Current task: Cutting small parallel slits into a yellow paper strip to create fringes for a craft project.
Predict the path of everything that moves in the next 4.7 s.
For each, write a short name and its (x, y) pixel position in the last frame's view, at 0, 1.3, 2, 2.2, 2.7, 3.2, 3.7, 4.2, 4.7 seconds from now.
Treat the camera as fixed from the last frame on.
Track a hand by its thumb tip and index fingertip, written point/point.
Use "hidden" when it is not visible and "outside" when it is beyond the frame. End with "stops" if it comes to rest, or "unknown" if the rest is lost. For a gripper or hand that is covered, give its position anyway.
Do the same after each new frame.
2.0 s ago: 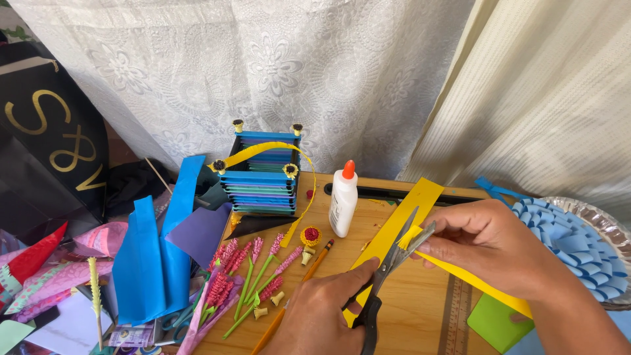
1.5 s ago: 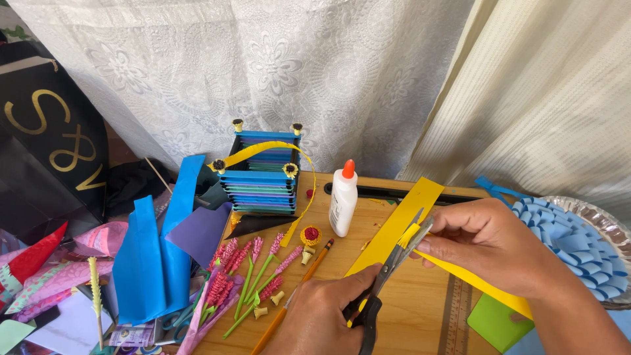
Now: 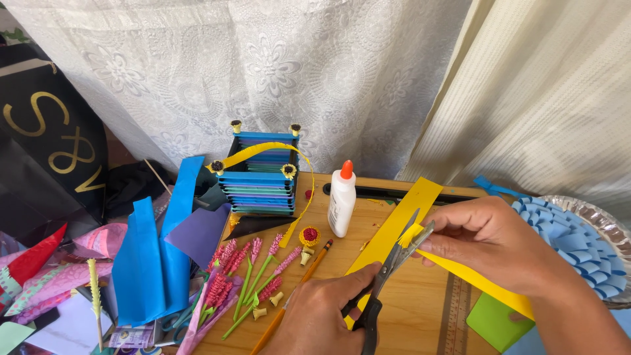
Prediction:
left hand: (365, 317)/(382, 268) (363, 317)/(381, 269) (372, 308)/(385, 275) (364, 318)/(383, 269) (370, 309)/(386, 274) (365, 319)/(383, 271) (369, 309)/(386, 282) (365, 319)/(384, 272) (371, 311)/(388, 286)

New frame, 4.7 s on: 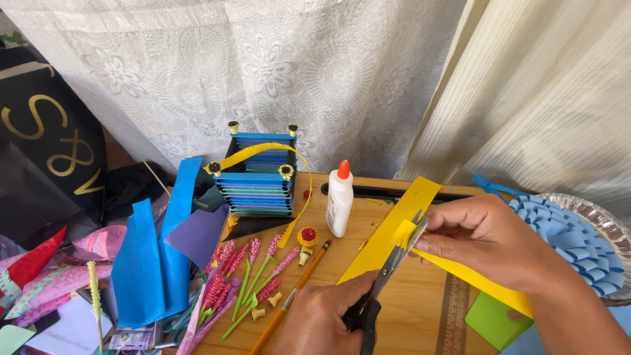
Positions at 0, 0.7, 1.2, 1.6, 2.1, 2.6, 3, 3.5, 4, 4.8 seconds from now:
left hand: (369, 310)/(386, 285) (365, 314)/(386, 275) (363, 319)/(381, 273) (365, 317)/(383, 271) (366, 313)/(386, 285) (364, 320)/(382, 271) (365, 314)/(386, 282) (363, 319)/(381, 277) (366, 328)/(382, 275) (367, 313)/(384, 281)

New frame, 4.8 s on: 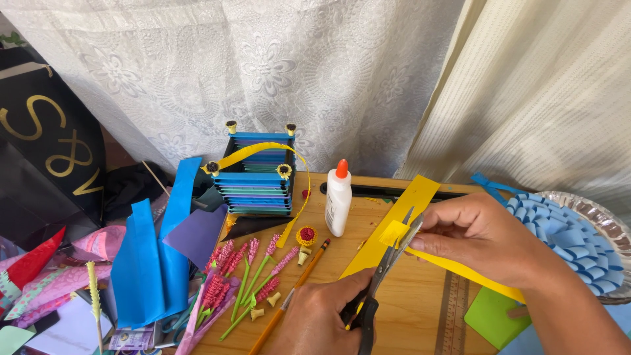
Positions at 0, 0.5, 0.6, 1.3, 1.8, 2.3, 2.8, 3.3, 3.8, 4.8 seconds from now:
left hand: (365, 312)/(382, 280) (361, 316)/(372, 296) (355, 318)/(378, 284) (360, 318)/(380, 284) (358, 324)/(374, 304) (356, 319)/(370, 302) (359, 316)/(373, 301) (360, 320)/(379, 300) (364, 315)/(383, 291) (360, 315)/(370, 308)
right hand: (412, 244)/(395, 243) (412, 239)/(393, 237) (413, 239)/(395, 236) (413, 245)/(407, 247) (414, 244)/(404, 246) stops

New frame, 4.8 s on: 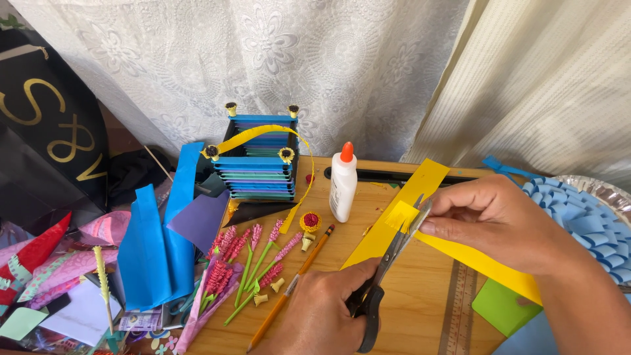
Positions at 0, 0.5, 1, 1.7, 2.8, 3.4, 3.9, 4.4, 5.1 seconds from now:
black-handled scissors: (386, 260) (360, 247) (360, 241) (385, 258) (406, 287) (400, 278) (389, 266) (381, 257) (379, 255)
folded yellow paper strip: (462, 253) (482, 247) (487, 245) (477, 238) (469, 211) (483, 227) (480, 231) (451, 255) (447, 257)
left hand: (366, 302)/(376, 295) (373, 292)/(370, 245) (373, 290)/(371, 242) (370, 315)/(380, 261) (398, 351)/(398, 296) (400, 343)/(390, 295) (369, 316)/(384, 281) (358, 305)/(371, 287) (358, 306)/(374, 280)
right hand: (423, 227)/(411, 230) (437, 201)/(422, 207) (447, 196)/(433, 197) (437, 204)/(431, 217) (444, 203)/(440, 212) (450, 197)/(438, 198) (444, 200)/(435, 209) (414, 228)/(402, 235) (409, 233)/(394, 232)

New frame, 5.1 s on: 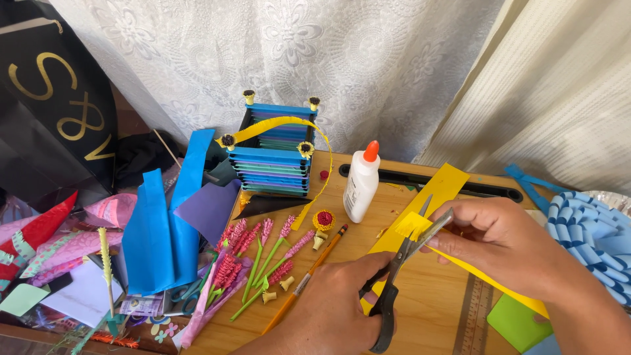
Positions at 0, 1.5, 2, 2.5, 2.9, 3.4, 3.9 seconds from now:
left hand: (374, 312)/(391, 286) (396, 317)/(400, 271) (398, 317)/(401, 264) (394, 315)/(397, 258) (380, 314)/(396, 256) (372, 309)/(399, 275) (378, 308)/(403, 266)

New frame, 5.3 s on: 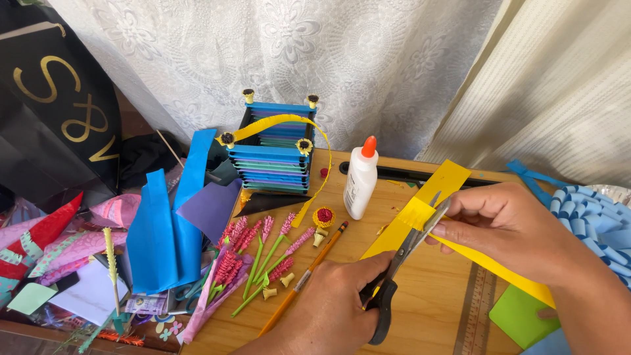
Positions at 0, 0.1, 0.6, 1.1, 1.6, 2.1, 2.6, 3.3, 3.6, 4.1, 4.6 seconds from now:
left hand: (373, 304)/(404, 269) (375, 301)/(404, 266) (372, 303)/(399, 255) (371, 303)/(402, 269) (372, 303)/(401, 265) (372, 304)/(401, 267) (373, 304)/(397, 285) (372, 304)/(401, 271) (374, 305)/(394, 289) (370, 303)/(397, 272) (372, 302)/(387, 291)

